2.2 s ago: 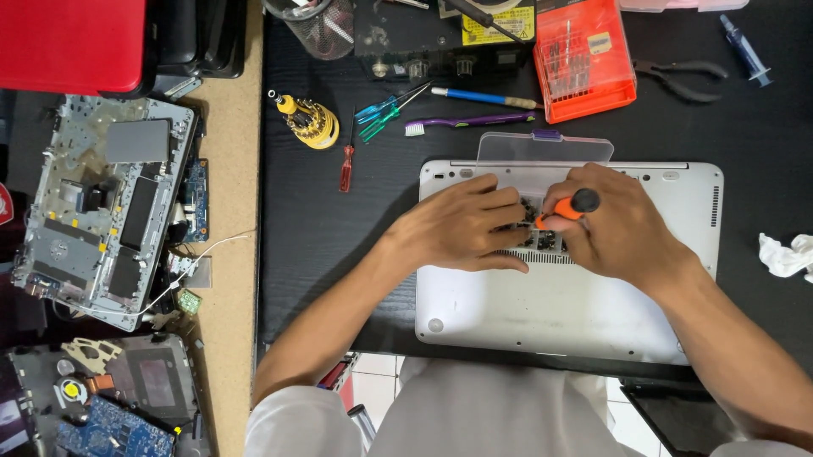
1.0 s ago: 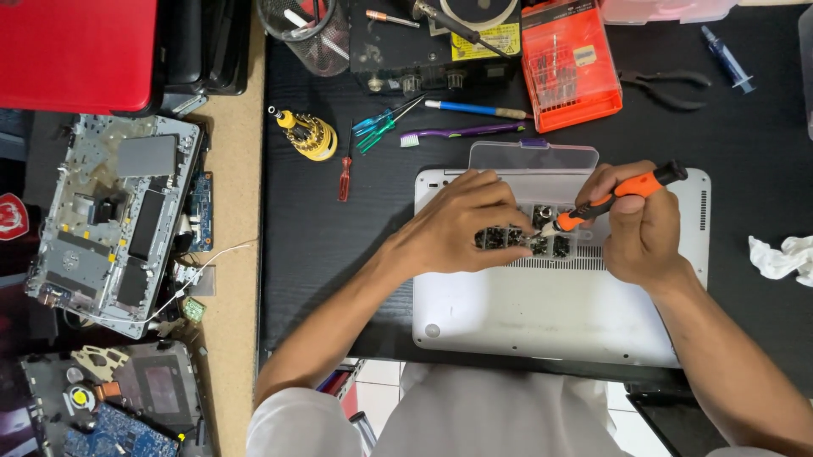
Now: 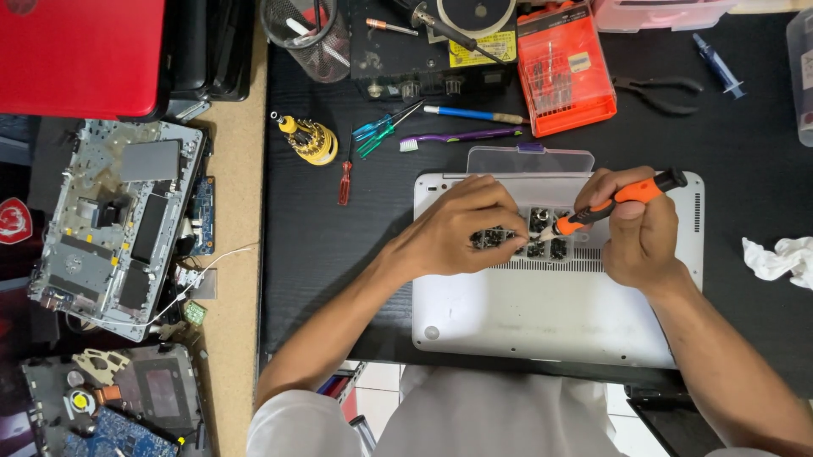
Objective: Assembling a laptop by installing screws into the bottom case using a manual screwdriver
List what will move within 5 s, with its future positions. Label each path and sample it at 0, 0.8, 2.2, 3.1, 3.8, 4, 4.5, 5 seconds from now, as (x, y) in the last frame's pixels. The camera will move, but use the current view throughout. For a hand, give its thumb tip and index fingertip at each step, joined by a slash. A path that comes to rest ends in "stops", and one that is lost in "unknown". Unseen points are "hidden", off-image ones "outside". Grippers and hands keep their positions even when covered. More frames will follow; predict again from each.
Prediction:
orange and black screwdriver: (610, 206) (588, 270) (624, 220) (609, 241) (599, 246) (606, 243) (627, 223) (618, 233)
small screw: (528, 241) (530, 223) (549, 230) hidden hidden hidden (559, 239) (543, 243)
left hand: (528, 238)/(524, 237) (526, 221)/(529, 219) (527, 231)/(522, 232) (523, 226)/(521, 235) (511, 215)/(516, 233) (512, 215)/(517, 230) (516, 240)/(514, 243) (509, 239)/(522, 242)
right hand: (634, 208)/(597, 200) (542, 224)/(541, 224) (551, 231)/(548, 234) (537, 228)/(538, 231) (532, 229)/(534, 233) (535, 227)/(537, 233) (556, 240)/(554, 245) (544, 246)/(543, 247)

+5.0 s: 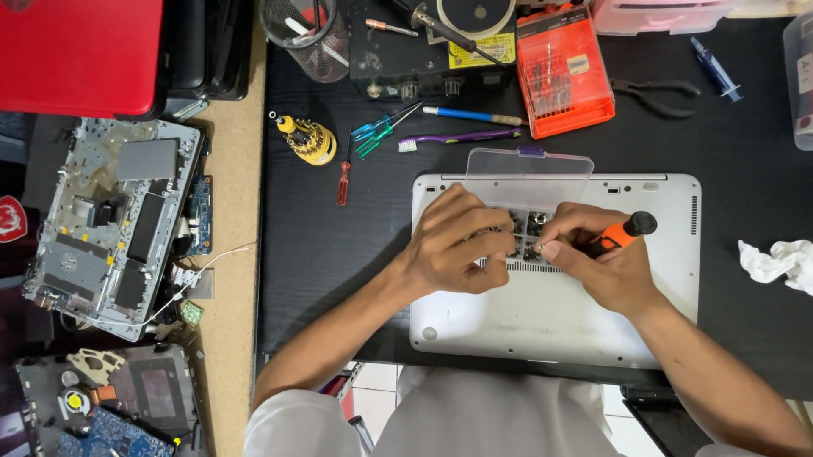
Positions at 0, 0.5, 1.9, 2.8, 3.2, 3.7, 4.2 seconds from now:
orange and black screwdriver: (614, 237) (613, 234) (626, 266) (614, 265) (609, 247) (736, 196) (754, 171)
small screw: (540, 246) (541, 247) (530, 239) (529, 239) (526, 233) (648, 170) (648, 189)
left hand: (506, 243)/(518, 246) (537, 246)/(539, 243) (519, 243)/(486, 217) (519, 242)/(480, 214) (520, 242)/(493, 202) (467, 157)/(450, 128) (479, 177)/(475, 170)
right hand: (540, 249)/(539, 250) (540, 247)/(538, 249) (596, 250)/(595, 242) (582, 244)/(599, 262) (581, 225)/(588, 245) (733, 165)/(717, 193) (720, 139)/(730, 187)

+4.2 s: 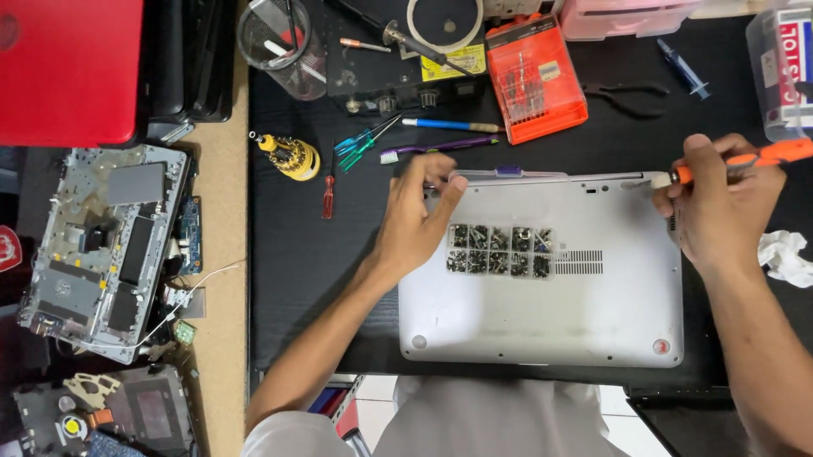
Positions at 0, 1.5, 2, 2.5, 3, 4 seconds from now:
orange and black screwdriver: (727, 164) (623, 166) (616, 162) (614, 170) (595, 179) hidden
clear plastic screw organizer box: (500, 239) (476, 238) stops
left hand: (458, 183)/(455, 177) (607, 253)/(577, 196) stops
right hand: (692, 134)/(705, 180) (576, 188)/(596, 181) (586, 189)/(618, 198) (602, 169)/(625, 164) (648, 179)/(624, 192) (593, 181)/(628, 189)

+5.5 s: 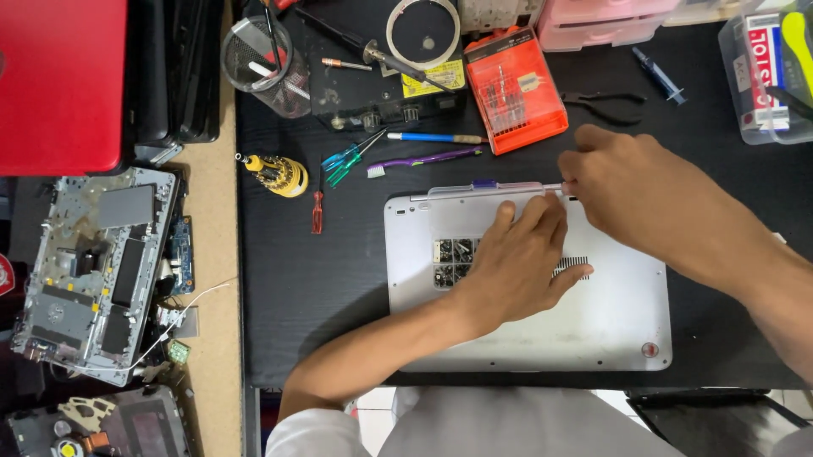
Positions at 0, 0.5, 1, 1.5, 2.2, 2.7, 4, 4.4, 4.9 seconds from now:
orange and black screwdriver: hidden (575, 183) (578, 185) (574, 188) (581, 180) (573, 189) (686, 171) (587, 214) (571, 211)
clear plastic screw organizer box: (465, 248) (465, 248) (465, 248) (465, 248) (465, 248) (465, 248) (465, 248) (465, 248) (482, 248)
left hand: (591, 268)/(554, 218) (588, 268)/(556, 217) (588, 268)/(555, 218) (589, 267)/(553, 218) (590, 266)/(551, 220) (588, 267)/(551, 222) (431, 211)/(459, 225) (434, 237)/(448, 248) (442, 265)/(463, 270)
right hand: (602, 183)/(588, 194) (591, 185)/(599, 204) (582, 184)/(612, 196) (580, 186)/(614, 194) (608, 180)/(598, 193) (583, 184)/(617, 195) (669, 167)/(681, 154) (594, 214)/(593, 201) (577, 199)/(583, 207)

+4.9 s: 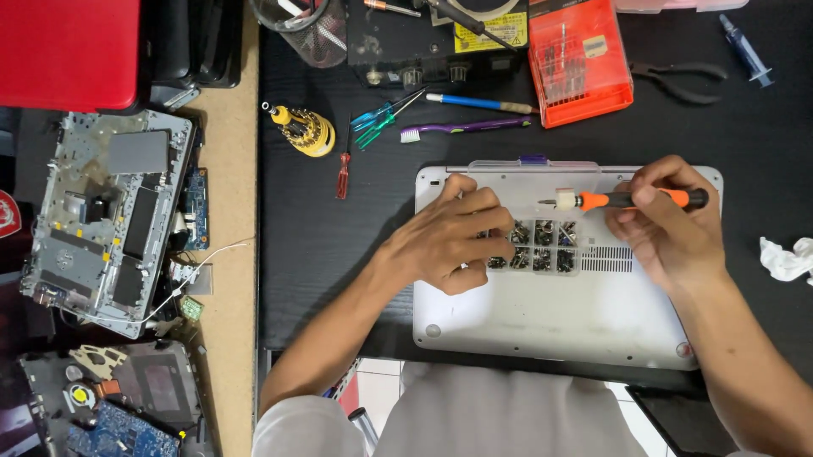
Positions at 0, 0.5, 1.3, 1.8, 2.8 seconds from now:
orange and black screwdriver: (625, 201) (653, 218) (649, 232) (647, 235) (643, 237)
left hand: (476, 248)/(500, 255) (492, 258)/(505, 258) (499, 259)/(504, 256) (501, 254)/(506, 254) (495, 258)/(504, 260)
right hand: (635, 188)/(639, 197) (682, 201)/(656, 206) (672, 220)/(651, 218) (664, 226)/(647, 222) (657, 228)/(643, 224)

